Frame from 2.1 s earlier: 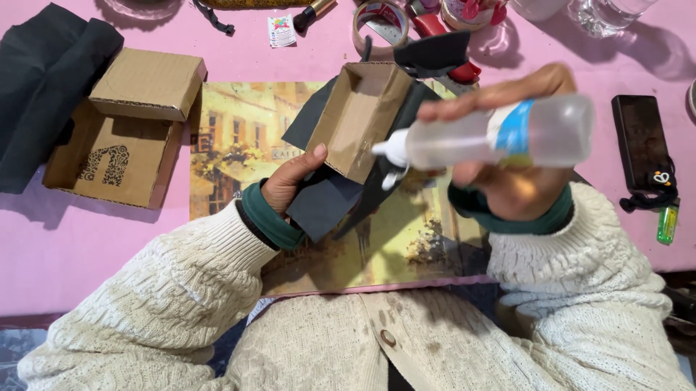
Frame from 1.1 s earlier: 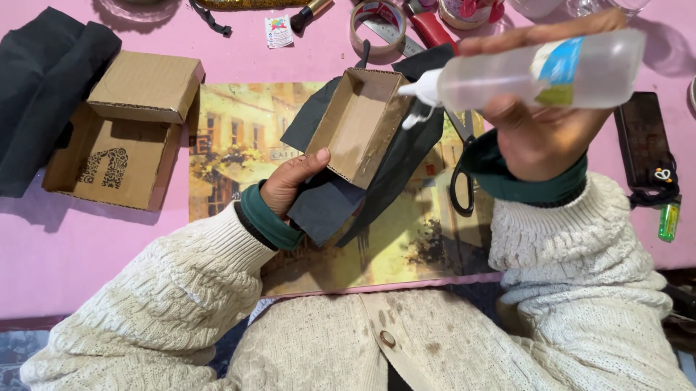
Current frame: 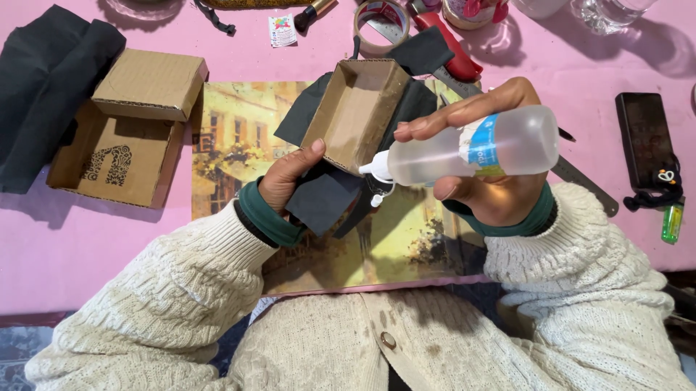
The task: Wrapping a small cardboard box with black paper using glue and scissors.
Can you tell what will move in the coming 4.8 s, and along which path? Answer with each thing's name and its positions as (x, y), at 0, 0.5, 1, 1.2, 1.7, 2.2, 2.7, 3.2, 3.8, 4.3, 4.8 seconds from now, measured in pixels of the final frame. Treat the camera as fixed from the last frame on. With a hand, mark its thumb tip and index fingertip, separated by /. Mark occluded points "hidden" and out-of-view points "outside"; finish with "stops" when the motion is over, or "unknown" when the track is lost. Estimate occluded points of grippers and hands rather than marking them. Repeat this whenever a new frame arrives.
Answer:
small cardboard box with black paper attached: (355, 115) (341, 107) (347, 115) (346, 119) (347, 121) (346, 122) (344, 122) (342, 120) (343, 118) (341, 115) (330, 114)
clear glue bottle with blue label: (465, 150) (494, 110) (439, 153) (441, 148) (432, 150) (427, 147) (440, 133) (461, 117) (448, 120) (451, 122) (447, 190)
left hand: (317, 147)/(344, 153) (332, 168)/(301, 140) (332, 173)/(300, 131) (342, 173)/(307, 120) (342, 175)/(310, 131) (337, 174)/(308, 136) (336, 176)/(309, 140) (336, 172)/(304, 135) (334, 172)/(306, 150) (334, 172)/(303, 141) (311, 143)/(320, 142)
right hand: (441, 199)/(468, 120) (470, 155)/(492, 73) (410, 201)/(436, 125) (407, 181)/(441, 121) (428, 200)/(432, 124) (391, 173)/(425, 119) (396, 158)/(444, 106) (412, 138)/(472, 89) (401, 144)/(453, 91) (402, 145)/(458, 91) (418, 227)/(459, 165)

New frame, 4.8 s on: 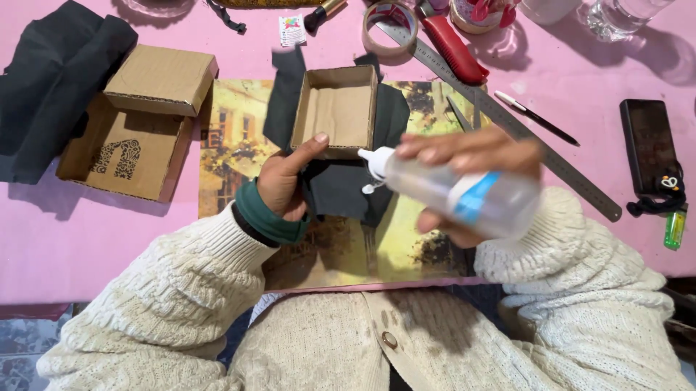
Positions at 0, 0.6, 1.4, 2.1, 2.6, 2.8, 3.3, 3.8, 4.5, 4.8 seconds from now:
small cardboard box with black paper attached: (337, 113) (337, 114) (340, 115) (335, 112) (331, 109) (333, 108) (324, 100) (319, 93) (370, 139) (393, 144)
clear glue bottle with blue label: (455, 190) (385, 229) (372, 237) (382, 232) (375, 232) (378, 232) (400, 225) (530, 132) (456, 149) (457, 165)
left hand: (318, 141)/(326, 141) (329, 139)/(328, 157) (333, 146)/(329, 167) (331, 144)/(331, 160) (327, 141)/(332, 158) (326, 141)/(331, 159) (325, 131)/(326, 158) (321, 144)/(322, 170) (350, 195)/(325, 154) (350, 197)/(314, 177)
right hand: (425, 226)/(467, 164) (367, 238)/(381, 221) (373, 242)/(365, 238) (365, 236)/(376, 231) (378, 237)/(369, 233) (379, 236)/(370, 232) (368, 229)/(398, 214) (508, 157)/(569, 99) (429, 162)/(457, 115) (403, 185)/(442, 135)

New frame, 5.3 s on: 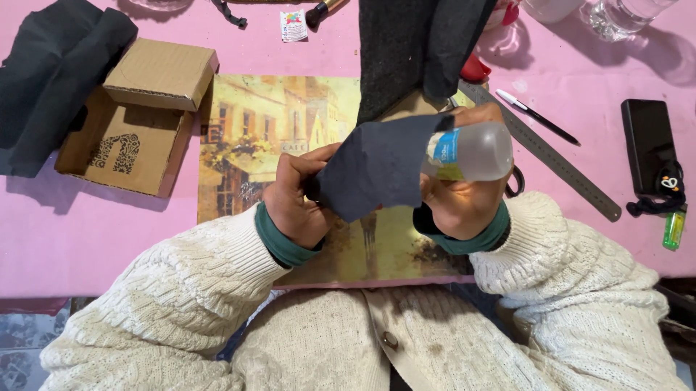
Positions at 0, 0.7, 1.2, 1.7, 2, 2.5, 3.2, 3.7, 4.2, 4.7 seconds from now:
small cardboard box with black paper attached: (394, 130) (392, 128) (363, 106) (331, 89) (336, 95) (345, 105) (353, 108) (358, 106) (367, 114) (372, 118)
clear glue bottle with blue label: (455, 152) (467, 141) (487, 148) (624, 6) (607, 48) (591, 50) (584, 50) (593, 56) stops
left hand: (351, 191)/(318, 171) (361, 201)/(314, 168) (339, 166)/(302, 158) (321, 142)/(322, 116) (318, 137)/(330, 137) (318, 137)/(334, 140) (327, 142)/(340, 137) (316, 154)/(319, 148) (338, 156)/(310, 167) (361, 157)/(326, 168)
right hand: (418, 174)/(443, 136) (425, 164)/(444, 119) (436, 171)/(483, 109) outside (578, 48)/(595, 34) (545, 65)/(561, 65) (547, 62)/(553, 58) (432, 150)/(419, 108) (443, 137)/(434, 121) (430, 137)/(419, 132)

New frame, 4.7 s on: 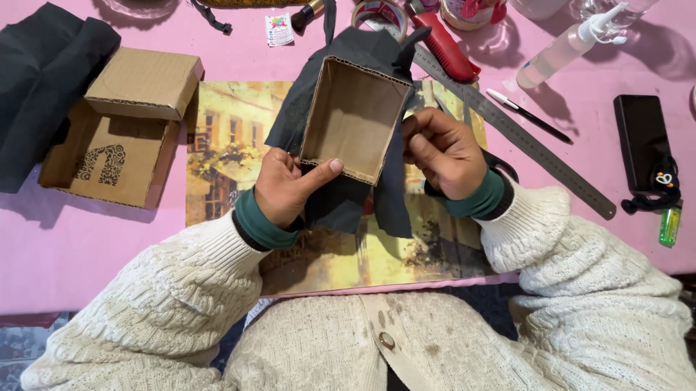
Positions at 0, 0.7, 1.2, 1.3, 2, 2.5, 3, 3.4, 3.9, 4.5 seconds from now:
small cardboard box with black paper attached: (356, 122) (357, 128) (358, 122) (354, 120) (394, 152) (381, 141) (371, 152) (368, 152) (337, 162) (328, 169)
left hand: (346, 160)/(313, 172) (333, 164)/(303, 183) (355, 166)/(334, 136) (360, 176)/(318, 117) (328, 357)/(334, 322) (370, 209)/(354, 211) (346, 167)/(306, 95) (332, 171)/(324, 131) (342, 168)/(330, 126) (331, 165)/(324, 142)
right hand: (413, 137)/(403, 133) (400, 147)/(395, 117) (418, 169)/(385, 118) (401, 194)/(391, 109) (398, 146)/(415, 100) (407, 140)/(405, 96) (395, 132)/(399, 106) (397, 137)/(389, 108) (379, 242)/(357, 132) (424, 254)/(364, 154)

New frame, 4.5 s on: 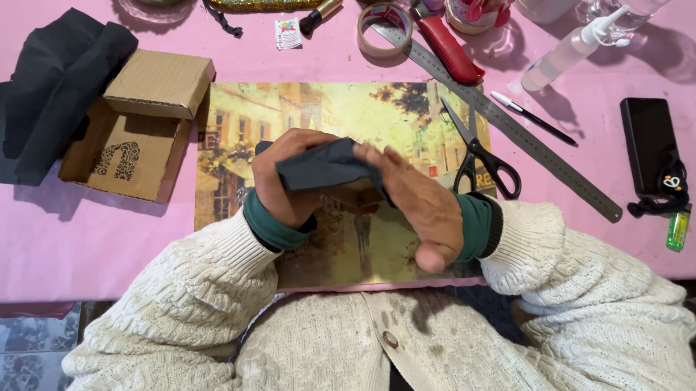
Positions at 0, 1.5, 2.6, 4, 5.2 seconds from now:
small cardboard box with black paper attached: (339, 172) (338, 160) (338, 169) (331, 145) (335, 147)
left hand: (341, 167)/(335, 144) (316, 159)/(308, 124) (330, 166)/(327, 136) (278, 143)/(260, 113) (294, 133)/(283, 121)
right hand: (434, 258)/(375, 158) (461, 238)/(389, 131) (432, 262)/(370, 153) (400, 241)/(448, 165) (406, 161)/(425, 139)

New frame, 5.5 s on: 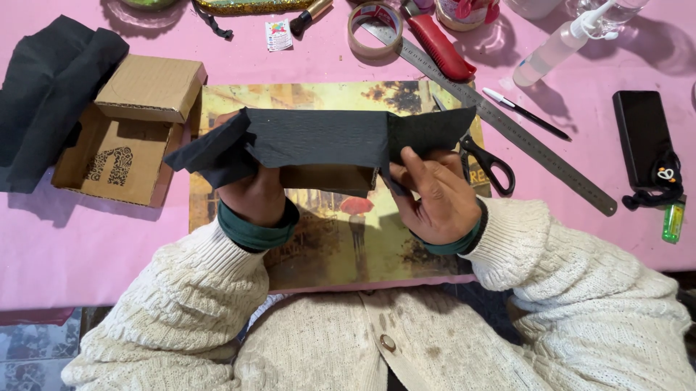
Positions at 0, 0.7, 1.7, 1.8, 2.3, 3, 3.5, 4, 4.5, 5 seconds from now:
small cardboard box with black paper attached: (318, 146) (308, 141) (322, 156) (322, 157) (308, 143) (328, 155) (324, 152) (311, 137) (333, 148) (342, 152)
left hand: (277, 136)/(256, 120) (270, 140)/(267, 118) (286, 160)/(276, 138) (288, 157)/(277, 135) (268, 147)/(253, 121) (275, 146)/(263, 126) (285, 143)/(270, 125) (269, 134)/(258, 119) (277, 154)/(274, 127) (277, 157)/(306, 135)
right hand: (390, 167)/(403, 147) (389, 287)/(391, 173) (395, 288)/(416, 156) (401, 287)/(425, 149) (395, 279)/(407, 156) (424, 280)/(449, 145) (431, 273)/(430, 165) (405, 259)/(405, 168) (401, 147)/(401, 136) (390, 145)/(393, 135)

